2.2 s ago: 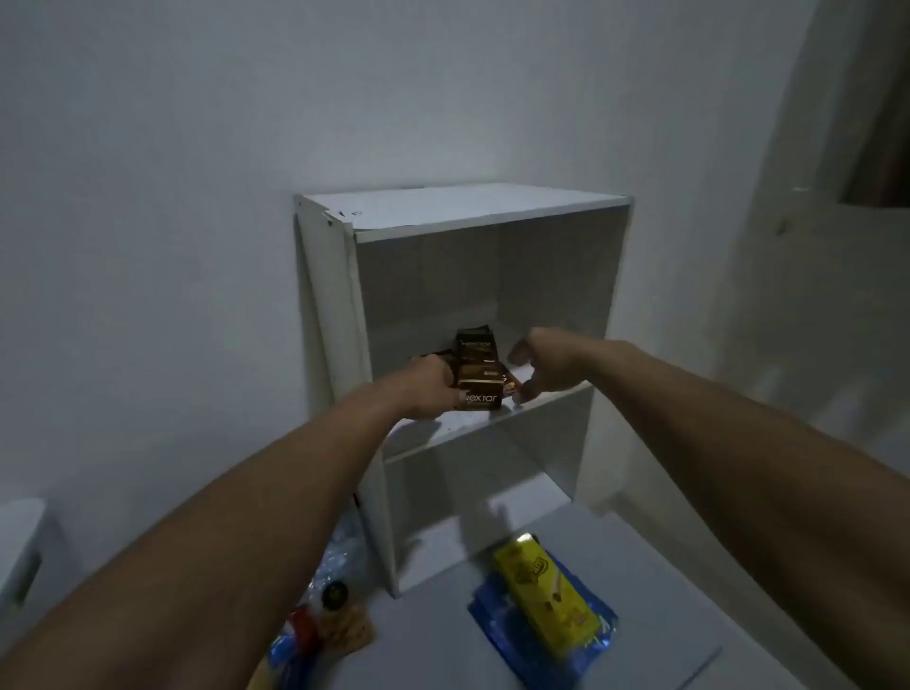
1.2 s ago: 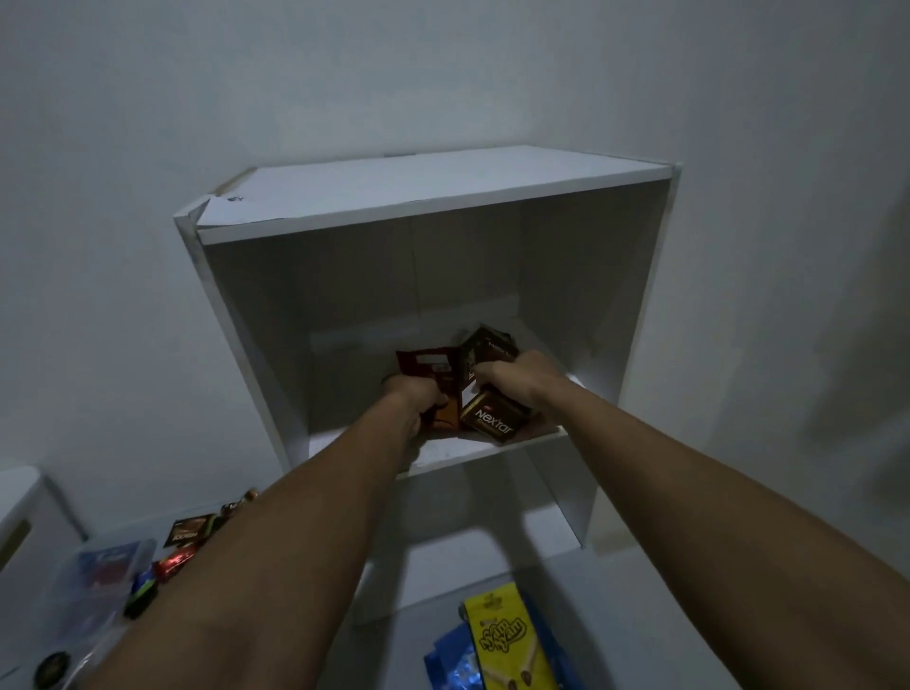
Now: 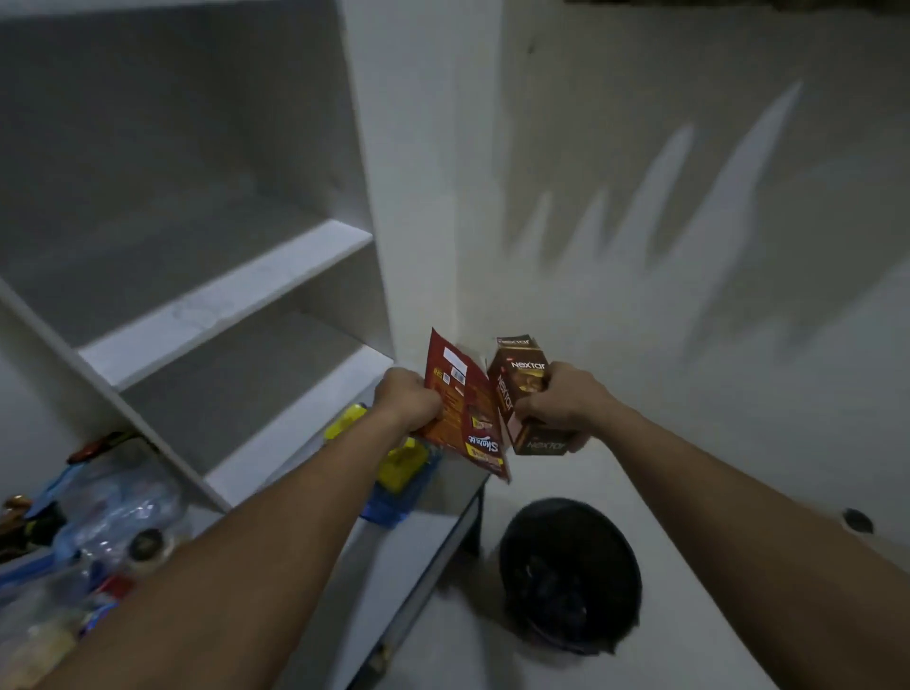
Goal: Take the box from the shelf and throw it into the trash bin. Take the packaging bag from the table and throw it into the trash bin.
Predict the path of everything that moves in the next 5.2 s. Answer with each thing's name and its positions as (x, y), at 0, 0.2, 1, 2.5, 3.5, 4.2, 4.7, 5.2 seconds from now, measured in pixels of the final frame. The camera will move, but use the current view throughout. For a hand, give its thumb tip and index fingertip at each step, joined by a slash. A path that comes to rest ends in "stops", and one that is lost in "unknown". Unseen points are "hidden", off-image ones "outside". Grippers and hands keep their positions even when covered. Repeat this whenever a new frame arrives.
brown Nextar snack box: (525, 397) (577, 458) (591, 569) (559, 592) (559, 592) (559, 592) (559, 592) hidden
red snack pouch: (464, 405) (513, 459) (555, 557) (565, 586) stops
yellow wafer stick box: (381, 448) (381, 448) (381, 448) (371, 447) (488, 410) (620, 526) (588, 573) (577, 592)
blue packaging bag: (391, 491) (391, 491) (391, 491) (370, 489) (443, 451) (550, 540) (531, 580) (550, 591)
left hand: (444, 406)/(440, 398) (499, 454)/(496, 453) (563, 552)/(550, 543) (349, 487)/(322, 488) (417, 444)/(409, 434) (563, 522)/(555, 509) (553, 563)/(540, 551) (573, 552)/(551, 541)
right hand: (514, 407)/(537, 386) (562, 470)/(586, 450) (578, 575)/(606, 562) (389, 473)/(409, 435) (475, 450)/(506, 426) (629, 551)/(655, 535) (590, 592)/(613, 582) (605, 562)/(622, 562)

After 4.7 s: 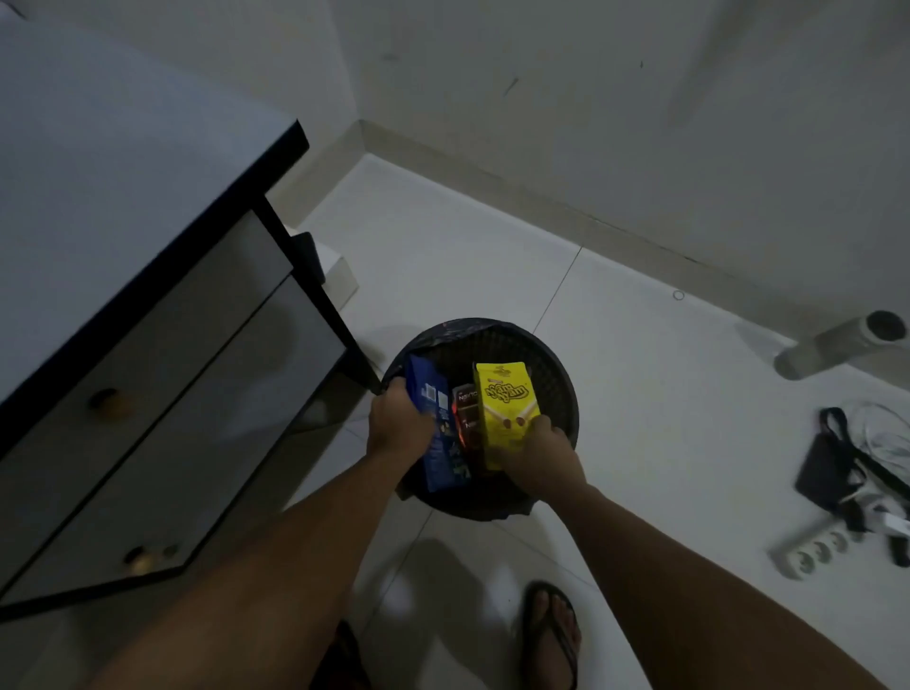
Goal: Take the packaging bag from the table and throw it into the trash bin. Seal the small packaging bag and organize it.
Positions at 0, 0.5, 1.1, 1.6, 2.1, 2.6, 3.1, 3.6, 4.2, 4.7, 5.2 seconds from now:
yellow wafer stick box: (508, 413) (492, 435) (492, 435) (492, 435) hidden hidden hidden hidden hidden hidden hidden
blue packaging bag: (434, 424) (461, 434) (461, 434) (461, 434) hidden hidden hidden hidden hidden hidden hidden
left hand: (431, 410)/(415, 393) (441, 396)/(413, 379) (138, 271)/(99, 235) unknown
right hand: (488, 447)/(530, 428) (502, 408)/(538, 403) (179, 135)/(328, 98) unknown

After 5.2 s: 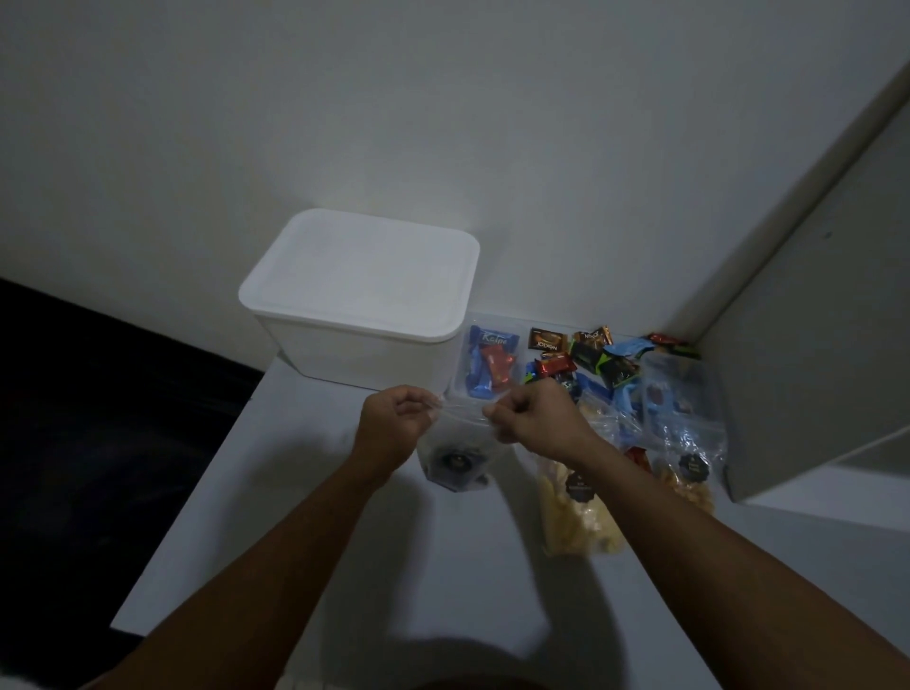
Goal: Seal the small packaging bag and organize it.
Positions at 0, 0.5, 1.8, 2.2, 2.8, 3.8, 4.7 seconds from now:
left hand: (432, 417)/(434, 410) (441, 413)/(439, 410) (456, 414)/(451, 408) (458, 415)/(455, 411) (458, 419)/(449, 414) (446, 411)/(445, 425) (424, 408)/(438, 426)
right hand: (487, 408)/(495, 423) (510, 410)/(503, 417) (499, 411)/(492, 414) (489, 412)/(482, 416) (498, 421)/(496, 420) (484, 428)/(486, 420) (479, 408)/(470, 416)

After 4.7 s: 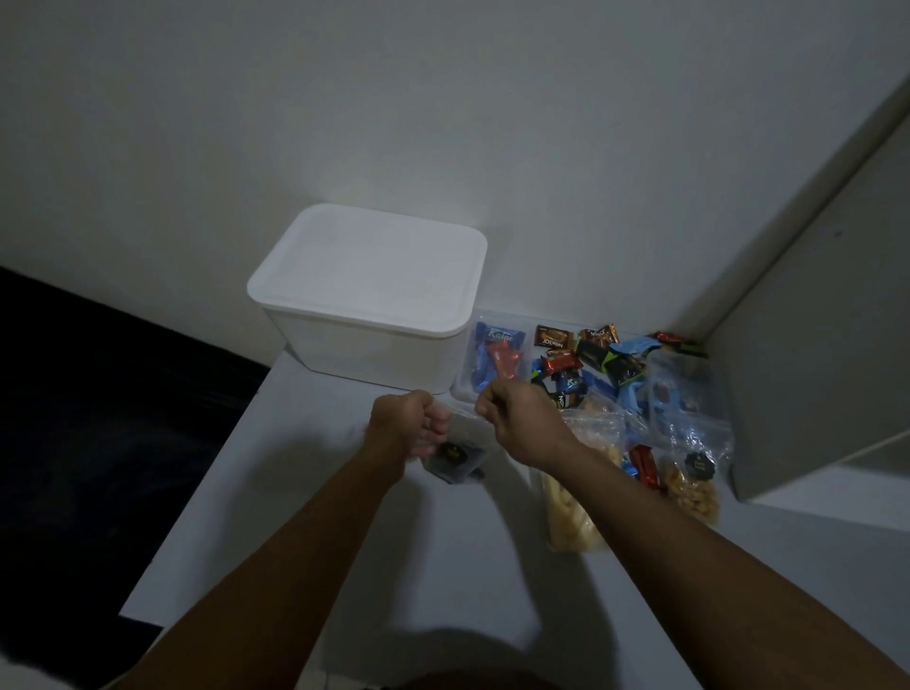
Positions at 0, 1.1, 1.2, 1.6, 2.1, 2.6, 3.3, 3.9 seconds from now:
clear zip bag of dark snacks: (456, 445) (418, 403) (414, 402) (415, 381) (442, 384) stops
clear zip bag of yellow snack sticks: (580, 488) (580, 488) (580, 488) (580, 488) (580, 488) (583, 482) (509, 443) (495, 464)
left hand: (431, 403)/(445, 421) (399, 378)/(400, 369) (398, 379)/(401, 371) (392, 366)/(384, 363) (464, 418)/(465, 425) (578, 450)/(568, 435) (484, 441)/(473, 403) (451, 419)/(450, 414)
right hand: (486, 403)/(476, 411) (473, 381)/(472, 377) (468, 383)/(468, 378) (480, 364)/(476, 350) (565, 410)/(568, 398) (607, 454)/(616, 450) (548, 425)/(538, 424) (548, 421)/(542, 416)

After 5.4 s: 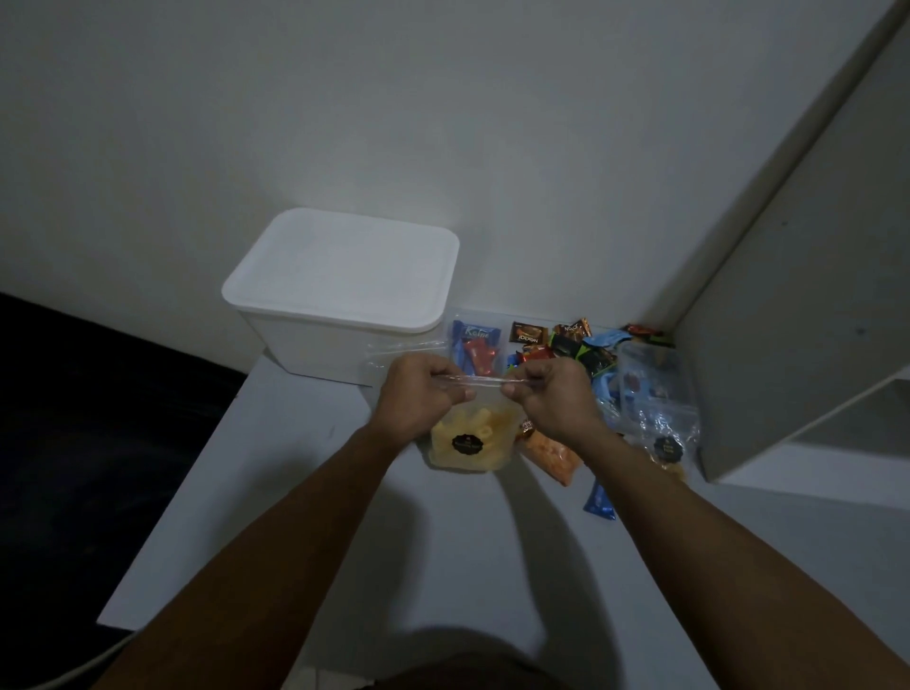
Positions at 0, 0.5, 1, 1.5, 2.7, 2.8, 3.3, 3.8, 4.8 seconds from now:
clear zip bag of yellow snack sticks: (475, 427) (473, 439) (471, 436) (464, 427) (440, 429) (435, 425) (455, 412) (447, 413) (452, 453)
left hand: (472, 391)/(471, 384) (471, 395)/(468, 389) (466, 382)/(466, 378) (464, 384)/(468, 381) (405, 389)/(402, 377) (395, 385)/(393, 375) (391, 395)/(391, 385) (412, 378)/(412, 372) (459, 424)/(457, 424)
right hand: (505, 386)/(505, 384) (494, 391)/(496, 394) (492, 383)/(493, 391) (475, 388)/(474, 387) (486, 391)/(497, 394) (480, 381)/(486, 385) (459, 353)/(459, 345) (485, 365)/(482, 360) (463, 397)/(473, 384)

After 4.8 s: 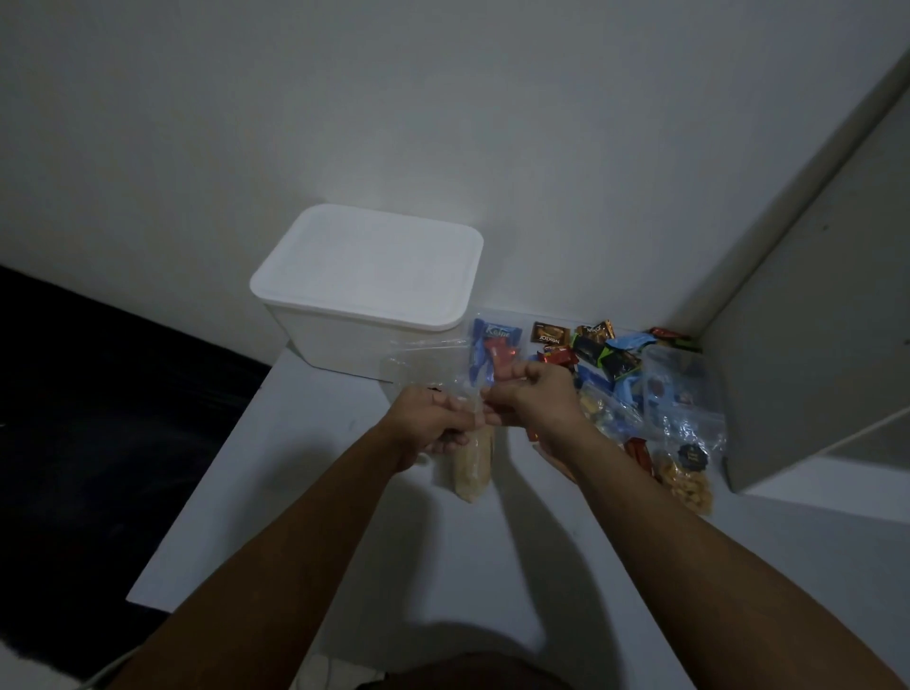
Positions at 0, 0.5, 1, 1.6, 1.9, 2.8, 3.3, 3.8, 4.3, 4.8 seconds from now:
clear zip bag of yellow snack sticks: (472, 452) (473, 463) (477, 448) (448, 433) (436, 420) (422, 423) stops
small clear bag of orange snacks: (594, 415) (594, 415) (594, 415) (594, 415) (594, 415) (579, 441) (595, 432) (585, 427) (564, 451) (551, 431)
left hand: (479, 423)/(478, 424) (473, 416)/(480, 421) (459, 419)/(462, 416) (385, 406)/(394, 400) (382, 395)/(387, 390) (475, 397)/(466, 375) (586, 446)/(575, 428) (563, 428)/(559, 434) (539, 432)/(542, 434) (523, 412)/(527, 414)
right hand: (485, 396)/(494, 384) (482, 404)/(484, 389) (485, 403)/(486, 382) (468, 405)/(472, 391) (487, 376)/(481, 377) (575, 406)/(578, 398) (613, 425)/(620, 412) (600, 421)/(599, 413) (567, 434)/(564, 434) (570, 404)/(566, 395)

